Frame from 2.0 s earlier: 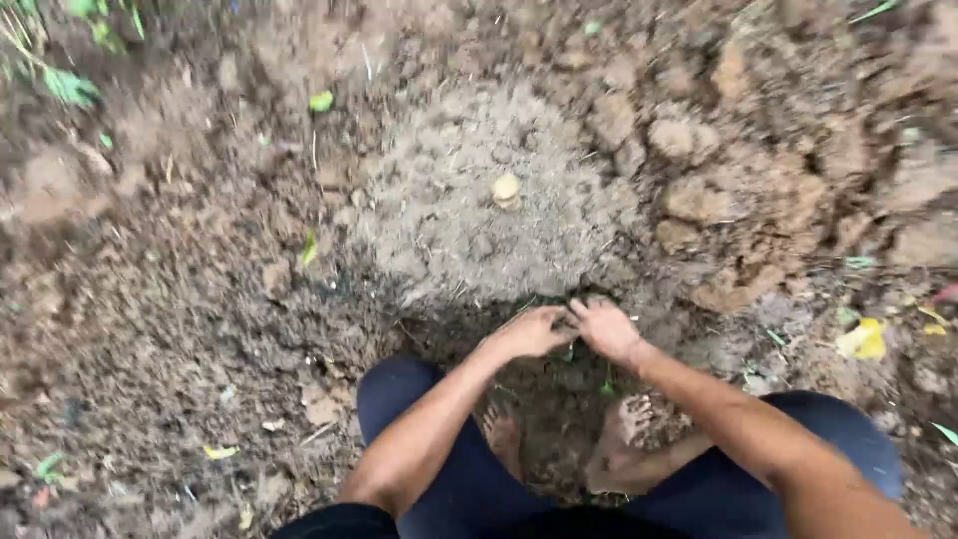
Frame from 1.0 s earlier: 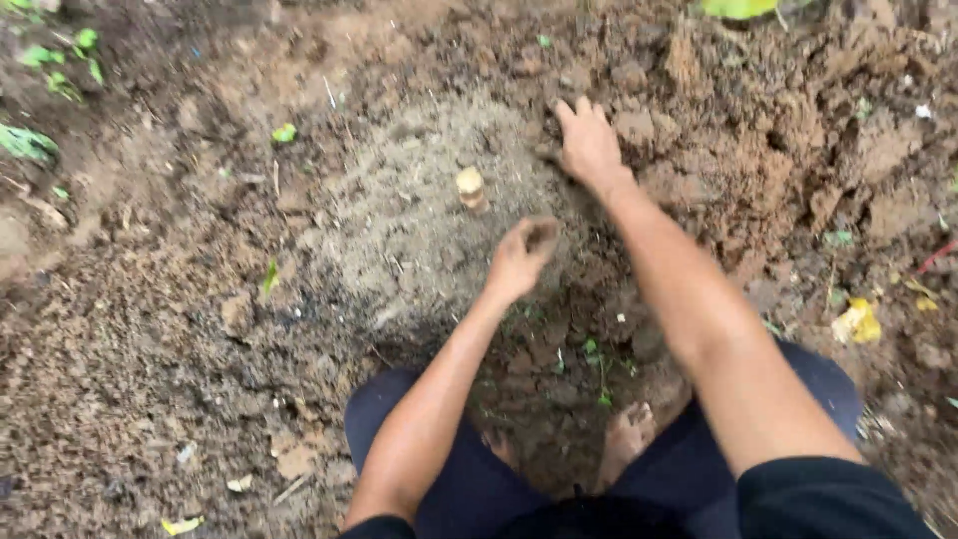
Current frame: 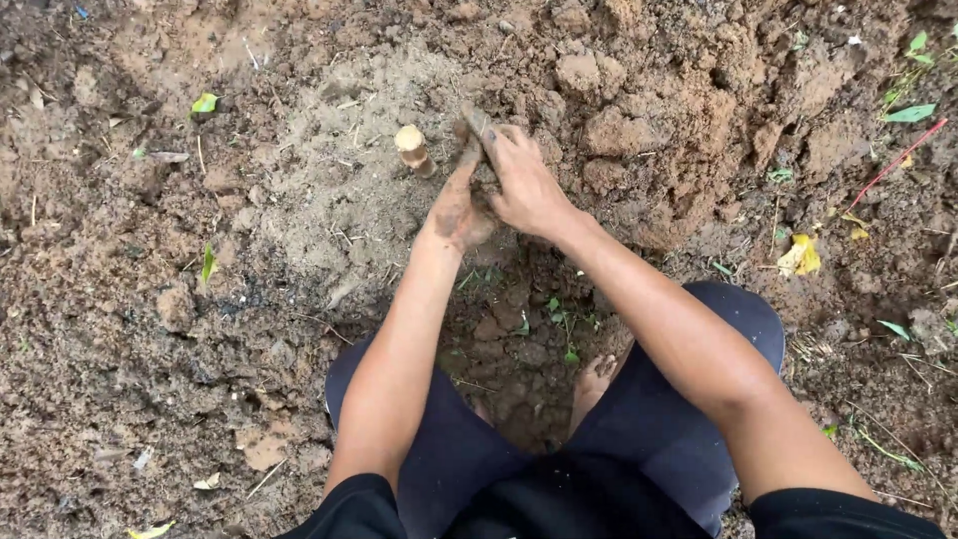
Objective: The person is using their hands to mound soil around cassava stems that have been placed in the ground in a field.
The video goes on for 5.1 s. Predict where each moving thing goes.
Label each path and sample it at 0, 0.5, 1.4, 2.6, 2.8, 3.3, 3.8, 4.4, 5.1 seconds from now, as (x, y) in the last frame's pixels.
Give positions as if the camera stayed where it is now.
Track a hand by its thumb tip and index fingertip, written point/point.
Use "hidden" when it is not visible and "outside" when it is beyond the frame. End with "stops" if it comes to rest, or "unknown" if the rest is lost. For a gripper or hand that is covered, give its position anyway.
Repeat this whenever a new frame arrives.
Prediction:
large brown soil clod: (620, 132) (620, 132) (534, 131) (422, 204) (418, 204) (401, 203) hidden hidden hidden
left hand: (503, 149)/(502, 151) (510, 156)/(505, 139) (517, 170)/(468, 116) (387, 206)/(359, 206) (427, 233)/(378, 204) (410, 228)/(390, 212) (362, 211)/(333, 195) (349, 180)/(360, 189) (578, 160)/(550, 130)
right hand: (502, 186)/(480, 129) (544, 166)/(511, 127) (526, 141)/(521, 93) (444, 214)/(451, 155) (421, 197)/(427, 167) (440, 212)/(401, 178) (419, 205)/(405, 166) (482, 187)/(462, 155) (564, 87)/(589, 62)

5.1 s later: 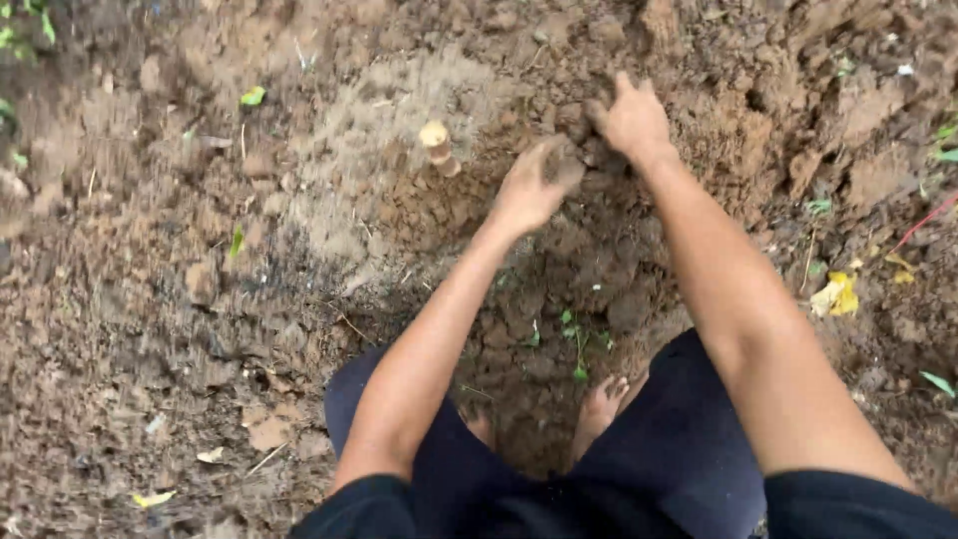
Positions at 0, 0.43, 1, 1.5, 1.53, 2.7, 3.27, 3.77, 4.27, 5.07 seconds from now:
left hand: (590, 169)/(567, 141) (527, 128)/(530, 137) (304, 29)/(284, 34) (333, 57)/(389, 50) (345, 61)/(376, 59) (393, 91)/(358, 47) (388, 105)/(345, 70) (406, 99)/(376, 56) (385, 91)/(358, 92) (585, 66)/(574, 20)
right hand: (588, 106)/(616, 85) (540, 145)/(539, 117) (302, 16)/(321, 6) (368, 70)/(356, 3) (386, 65)/(364, 11) (399, 100)/(390, 10) (378, 87)/(358, 60) (428, 63)/(410, 27) (398, 72)/(429, 19) (707, 25)/outside

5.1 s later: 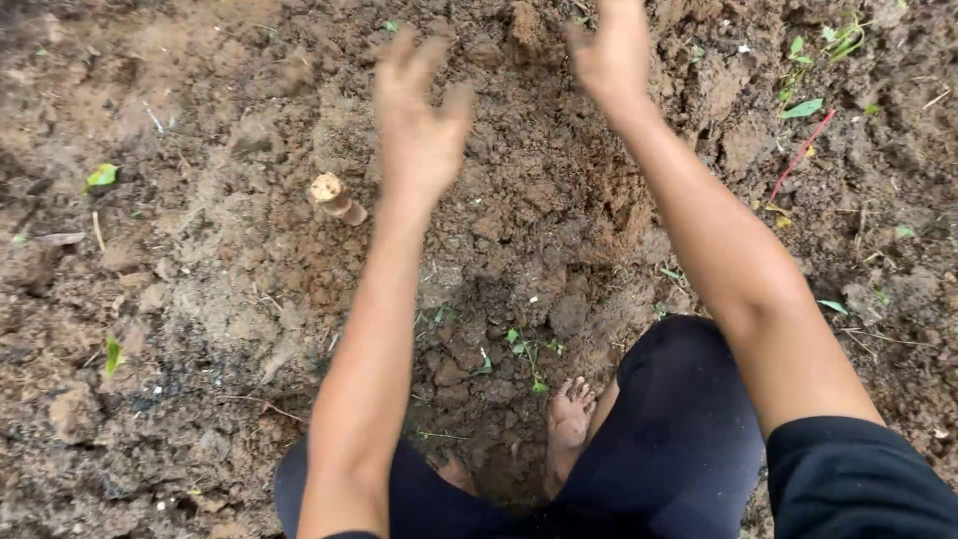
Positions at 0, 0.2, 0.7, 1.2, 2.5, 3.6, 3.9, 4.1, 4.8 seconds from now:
left hand: (464, 82)/(440, 35) (597, 108)/(567, 72) (610, 130)/(583, 102) (609, 140)/(591, 125) (116, 321)/(169, 290) (298, 347)/(242, 301) (291, 362)/(242, 288) (273, 337)/(258, 297) (377, 342)/(360, 281)
right hand: (571, 21)/outside (623, 89)/(646, 64) (602, 120)/(625, 109) (599, 151)/(619, 144) (162, 361)/(94, 332) (346, 325)/(301, 301) (336, 288)/(299, 272) (345, 286)/(310, 278) (435, 274)/(377, 240)

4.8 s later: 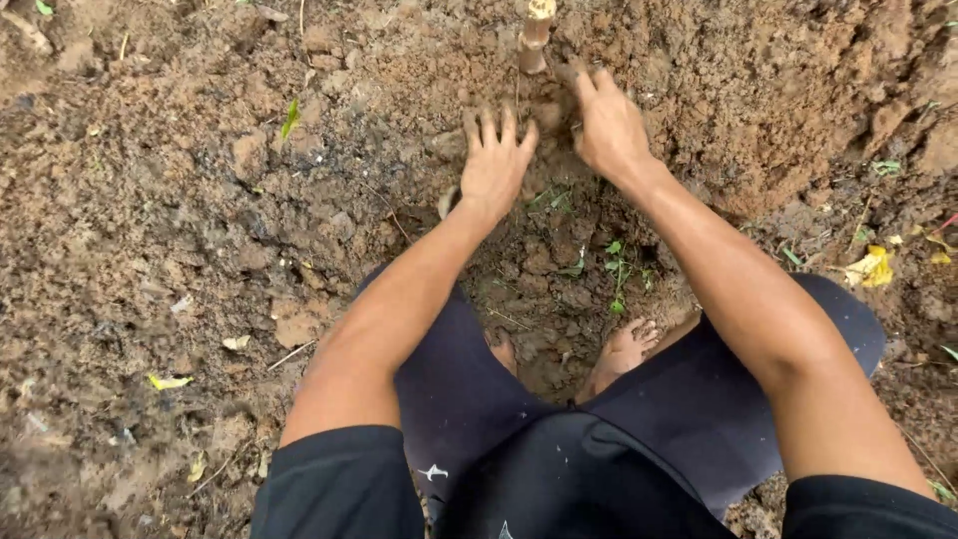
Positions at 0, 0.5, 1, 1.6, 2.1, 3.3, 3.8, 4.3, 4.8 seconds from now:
left hand: (516, 189)/(529, 125) (507, 131)/(520, 118) (440, 96)/(441, 58) outside (468, 1)/outside (472, 30)/outside outside (640, 79)/(624, 49) (585, 109)/(595, 73)
right hand: (606, 134)/(569, 83) (581, 154)/(565, 135) (598, 119)/(586, 69) (664, 95)/(631, 55) (618, 144)/(594, 73) outside (604, 31)/(604, 14) (644, 62)/(632, 57) (646, 104)/(623, 95)

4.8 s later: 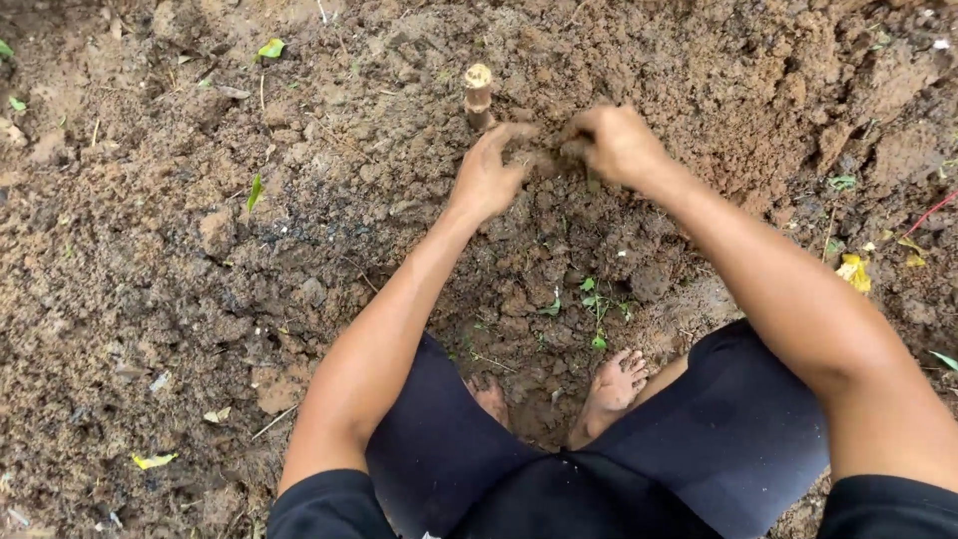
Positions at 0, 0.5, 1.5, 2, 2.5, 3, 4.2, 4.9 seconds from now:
left hand: (528, 163)/(536, 126) (514, 161)/(522, 117) (404, 110)/(393, 84) (451, 118)/(427, 88) (445, 118)/(430, 98) (452, 116)/(436, 94) (402, 108)/(366, 83) (447, 133)/(413, 122)
right hand: (592, 149)/(570, 141) (564, 126)/(547, 122) (453, 23)/(440, 14) (468, 28)/(463, 22) outside (518, 70)/(522, 47) (583, 105)/(567, 76) (549, 129)/(570, 97)

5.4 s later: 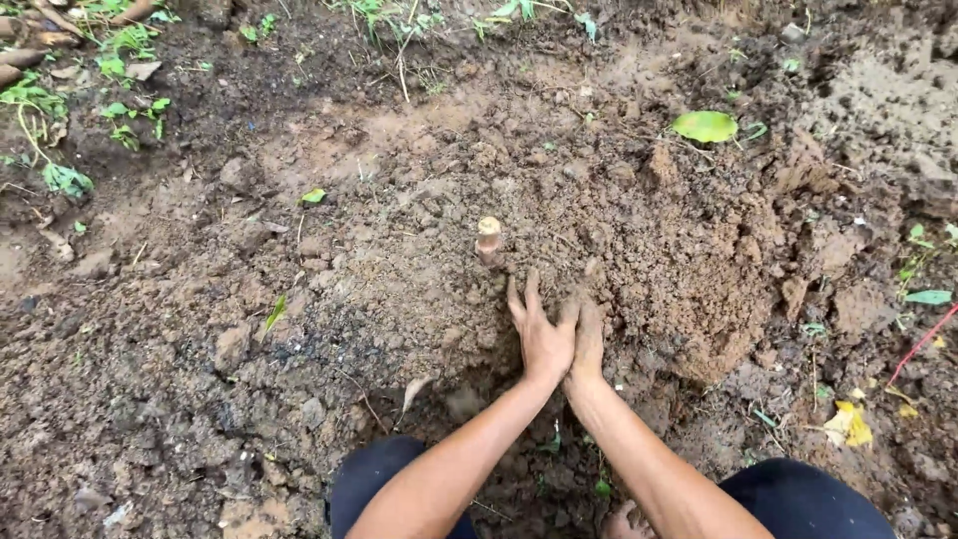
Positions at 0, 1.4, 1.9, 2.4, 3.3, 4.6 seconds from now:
left hand: (577, 298)/(534, 266) (555, 185)/(535, 166) (546, 300)/(554, 292) (434, 268)/(418, 244) (383, 285)/(399, 290) (389, 267)/(382, 250)
right hand: (561, 296)/(585, 264) (572, 229)/(564, 225) (589, 253)/(577, 245) (544, 217)/(538, 198) (507, 118)/(512, 78) (397, 261)/(402, 245)

